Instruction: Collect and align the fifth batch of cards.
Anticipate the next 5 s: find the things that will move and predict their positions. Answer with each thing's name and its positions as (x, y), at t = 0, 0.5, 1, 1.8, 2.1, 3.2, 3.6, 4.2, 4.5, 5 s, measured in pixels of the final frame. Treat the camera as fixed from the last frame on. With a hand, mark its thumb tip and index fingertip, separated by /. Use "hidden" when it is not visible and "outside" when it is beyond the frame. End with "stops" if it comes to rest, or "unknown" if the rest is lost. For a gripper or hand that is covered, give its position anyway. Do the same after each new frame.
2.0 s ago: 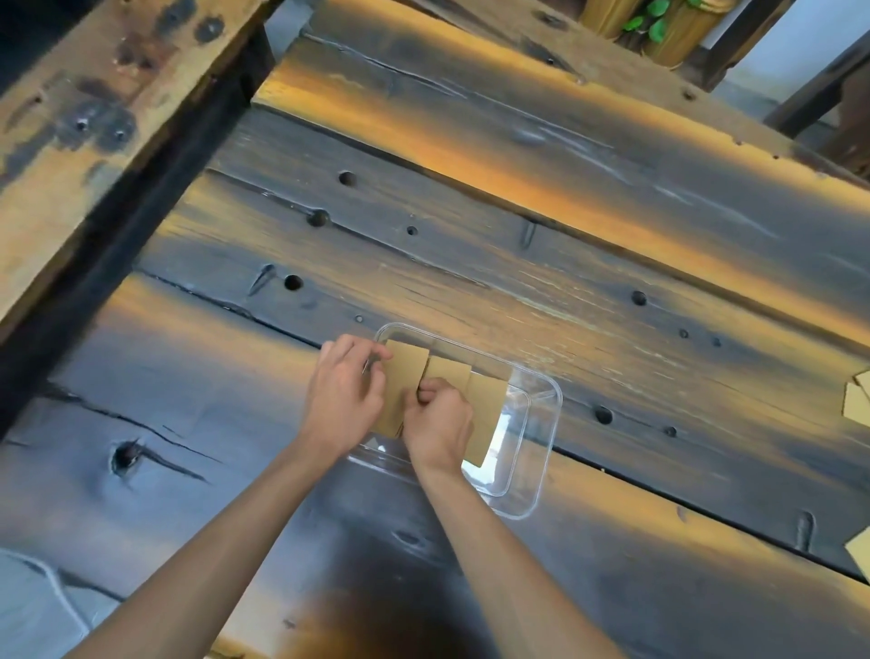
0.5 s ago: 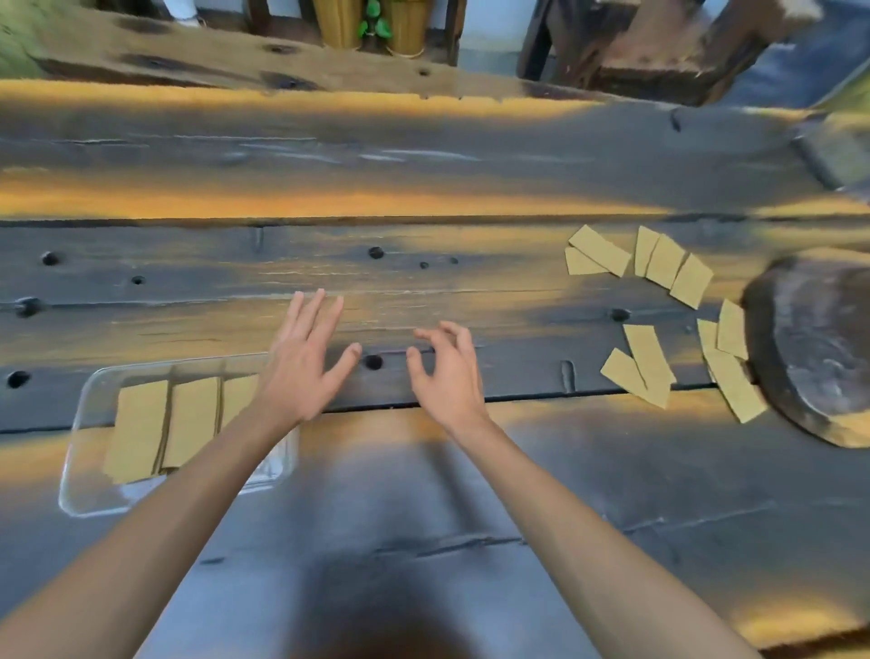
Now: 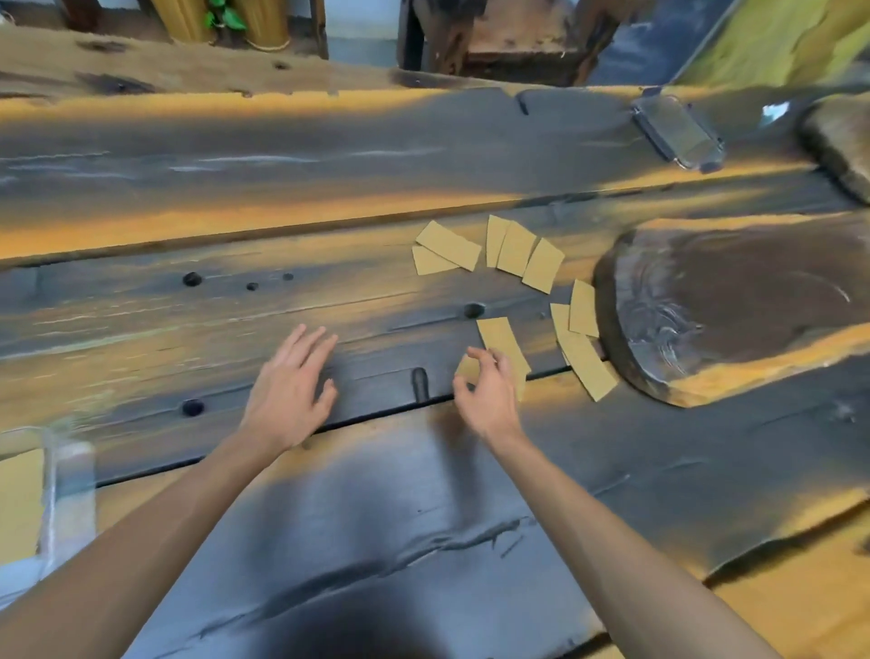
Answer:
stack of tan cards: (499, 351) (498, 367) (491, 383) (432, 381) (399, 388) (391, 448) (394, 404) (369, 425) (358, 432) (353, 433)
left hand: (330, 383)/(330, 339) (500, 385)/(524, 330) (488, 384)/(514, 351) (443, 391)/(446, 370) (404, 390)/(413, 375) (399, 465)/(405, 452) (357, 400)/(373, 395) (341, 395)/(346, 416) (300, 414)/(314, 403) (304, 412)/(308, 400)
right hand: (462, 378)/(472, 356) (575, 374)/(601, 344) (575, 376)/(606, 348) (564, 389)/(571, 358) (531, 371)/(537, 373) (372, 433)/(391, 423) (412, 382)/(416, 385) (395, 387)/(381, 400) (389, 393)/(379, 385) (379, 391)/(372, 390)

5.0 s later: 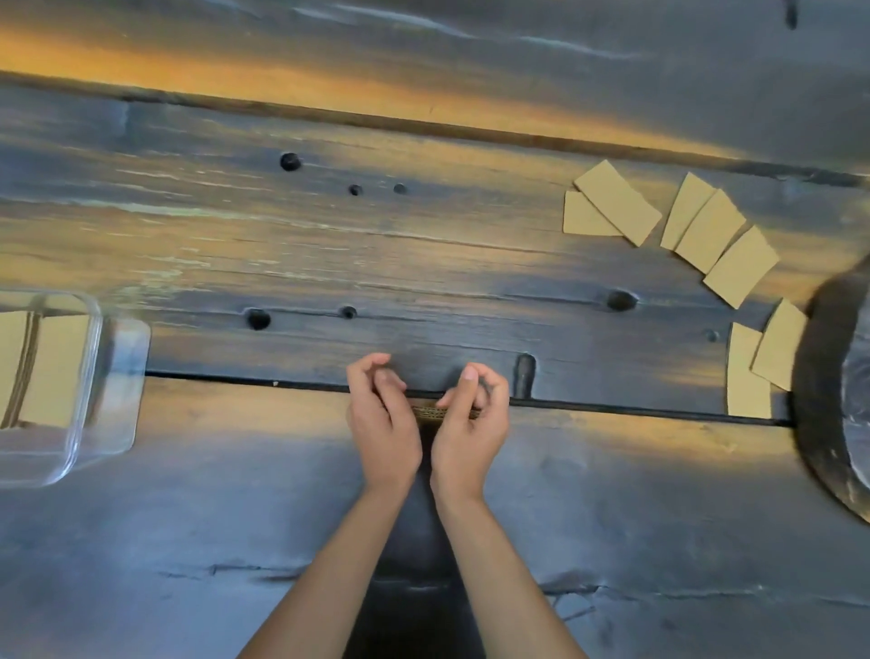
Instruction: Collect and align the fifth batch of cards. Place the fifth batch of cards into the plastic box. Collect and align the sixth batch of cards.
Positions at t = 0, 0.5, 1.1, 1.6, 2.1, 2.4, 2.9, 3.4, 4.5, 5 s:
stack of tan cards: (428, 412) (428, 415) (405, 493) (138, 488) outside outside stops
stack of tan cards: (612, 205) (612, 205) (612, 205) (612, 205) (612, 205) (612, 205) (612, 205) (612, 205) (612, 205) (626, 218)
left hand: (379, 371)/(388, 358) (399, 394)/(406, 376) (417, 521)/(411, 515) (99, 527)/(107, 511) outside outside outside outside (562, 259)/(573, 196) (628, 224)/(640, 189)
right hand: (475, 373)/(468, 370) (480, 360)/(471, 356) (441, 405)/(422, 391) (168, 476)/(176, 464) outside outside outside (19, 304)/(28, 336) (712, 297)/(745, 281) (648, 232)/(669, 202)

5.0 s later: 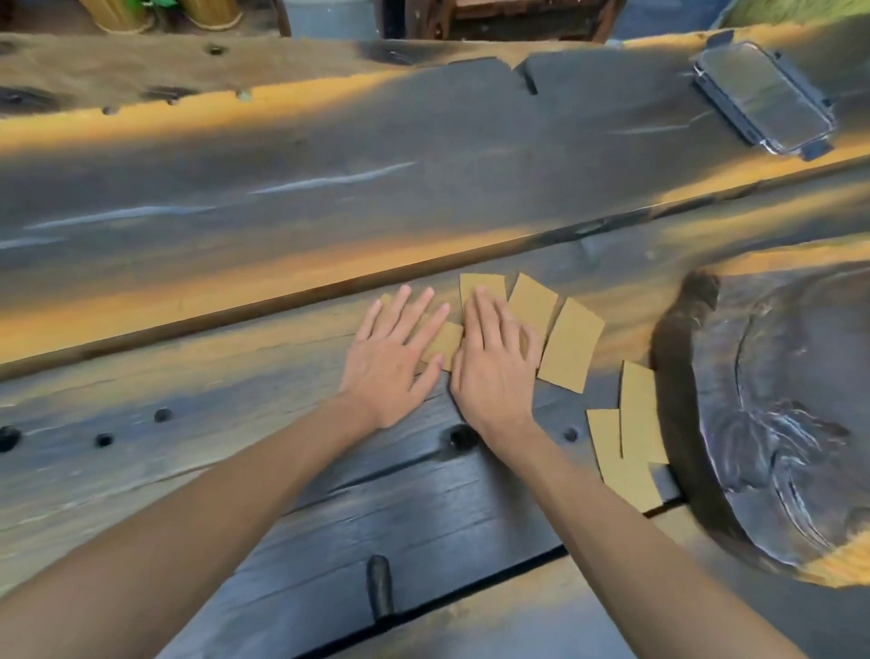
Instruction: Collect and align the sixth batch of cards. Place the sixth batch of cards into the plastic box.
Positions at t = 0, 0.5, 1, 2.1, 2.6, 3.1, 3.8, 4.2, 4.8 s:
stack of tan cards: (438, 342) (357, 503) outside outside outside outside outside outside outside
left hand: (438, 354)/(440, 307) (338, 592)/(338, 489) outside outside outside outside outside outside outside
right hand: (466, 348)/(477, 306) (390, 544)/(359, 480) outside/(373, 595) outside outside outside outside outside outside

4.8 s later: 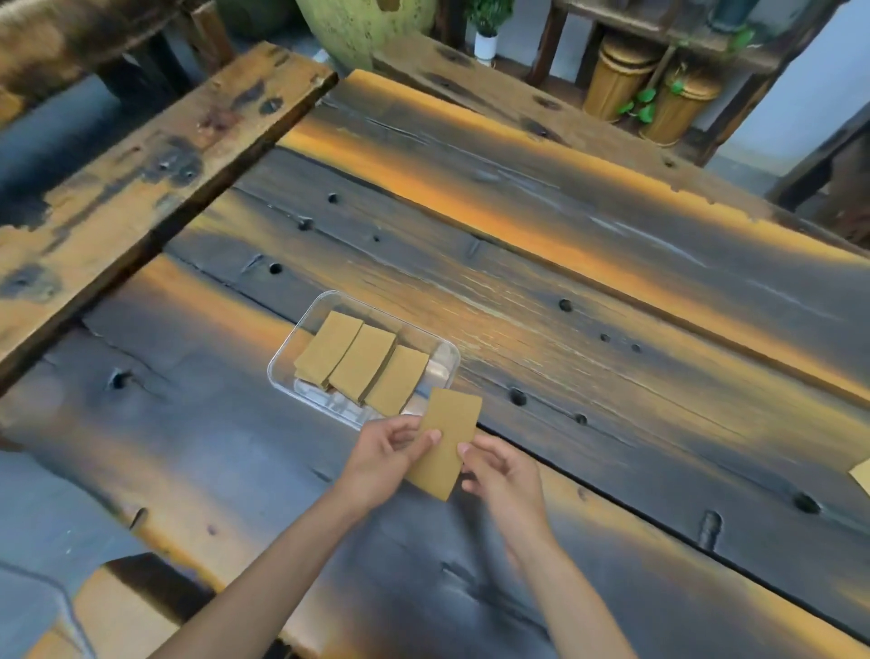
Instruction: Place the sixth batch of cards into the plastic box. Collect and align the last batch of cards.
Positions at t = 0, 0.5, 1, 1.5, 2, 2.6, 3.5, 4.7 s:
stack of tan cards: (443, 442) (402, 371) (404, 371) (402, 361) hidden hidden hidden (406, 380)
stack of tan cards: (862, 476) (862, 476) (862, 476) (862, 476) (862, 476) (862, 476) outside (767, 543)
left hand: (436, 435)/(440, 433) (377, 377)/(382, 347) (370, 387)/(388, 352) (372, 378)/(394, 340) (456, 374)/(470, 341) (642, 471)/(650, 422) outside (797, 502)/(794, 500)
right hand: (459, 450)/(453, 442) (409, 372)/(403, 383) (408, 376)/(412, 386) (397, 361)/(404, 379) (550, 419)/(558, 420) (852, 646)/outside outside (865, 551)/(822, 523)

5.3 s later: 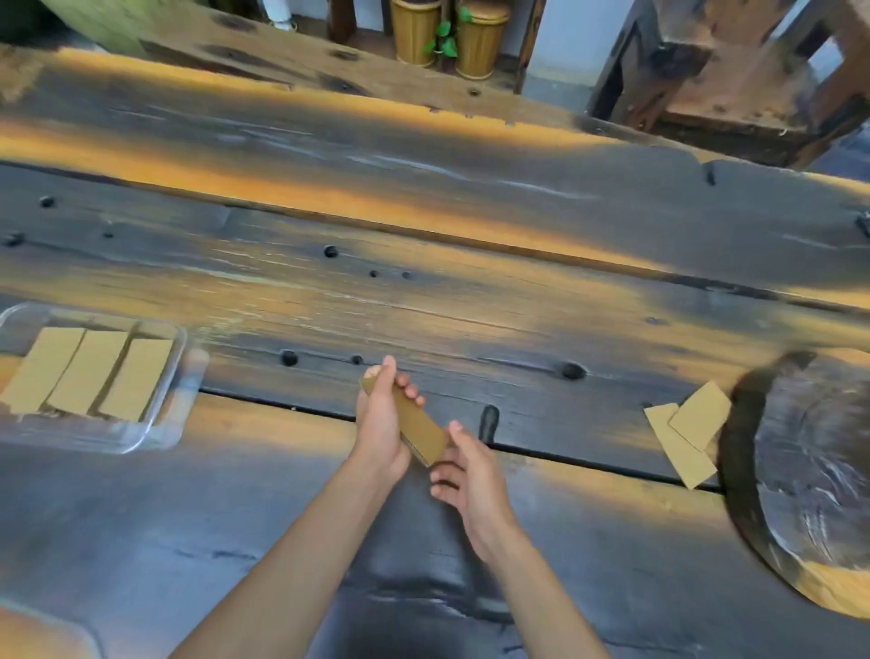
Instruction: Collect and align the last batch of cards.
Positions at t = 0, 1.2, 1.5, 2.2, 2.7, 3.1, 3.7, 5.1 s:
stack of tan cards: (415, 424) (110, 365) (135, 365) stops
stack of tan cards: (692, 431) (692, 431) (692, 431) (692, 431) (692, 431) (692, 431) (699, 415) (592, 384)
left hand: (396, 359)/(395, 374) (55, 393)/(64, 371) (94, 403)/(105, 382) (115, 397)/(118, 370) (284, 317)/(272, 253) (465, 366)/(469, 309) (579, 398)/(576, 344) (609, 347)/(608, 323)
right hand: (448, 426)/(433, 437) (136, 360)/(113, 366) (146, 362)/(166, 356) (139, 362)/(138, 362) (371, 326)/(391, 316) (599, 395)/(627, 385) (681, 413)/(717, 440) (593, 415)/(602, 396)

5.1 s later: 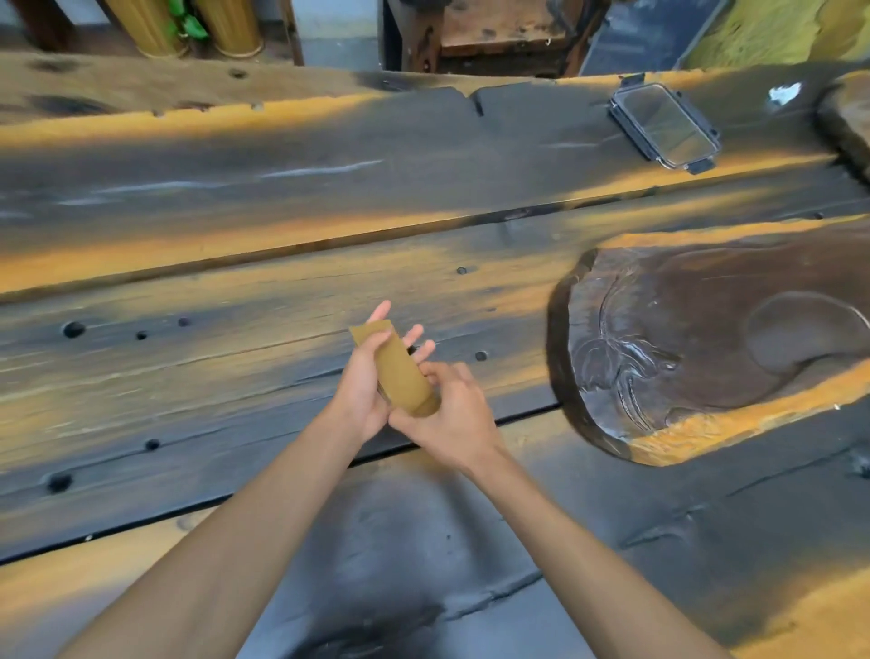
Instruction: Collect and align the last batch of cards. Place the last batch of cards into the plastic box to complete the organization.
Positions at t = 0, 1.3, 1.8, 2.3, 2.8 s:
stack of tan cards: (397, 370) (143, 495) outside outside outside
left hand: (394, 329)/(390, 302) (85, 430)/(86, 454) outside outside outside
right hand: (391, 410)/(407, 379) (193, 478)/(182, 477) outside outside outside

